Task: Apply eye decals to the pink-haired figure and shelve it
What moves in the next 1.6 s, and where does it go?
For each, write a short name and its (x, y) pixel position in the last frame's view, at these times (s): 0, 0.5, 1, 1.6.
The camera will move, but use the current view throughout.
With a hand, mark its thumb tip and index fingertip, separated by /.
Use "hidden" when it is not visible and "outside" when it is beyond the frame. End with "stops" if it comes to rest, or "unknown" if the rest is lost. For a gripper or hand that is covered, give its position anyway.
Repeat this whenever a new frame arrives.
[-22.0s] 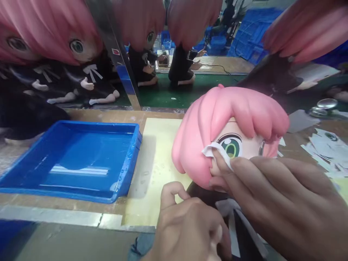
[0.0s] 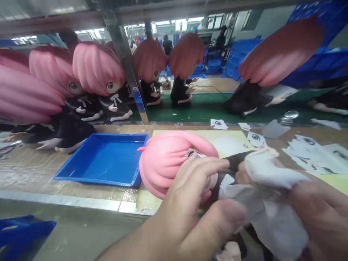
white wiping cloth: (269, 199) (251, 221) (233, 237) (266, 257)
left hand: (243, 211)/(235, 168) (248, 173)/(230, 189) unknown
right hand: (298, 184)/(261, 162) (282, 186)/(247, 160) unknown

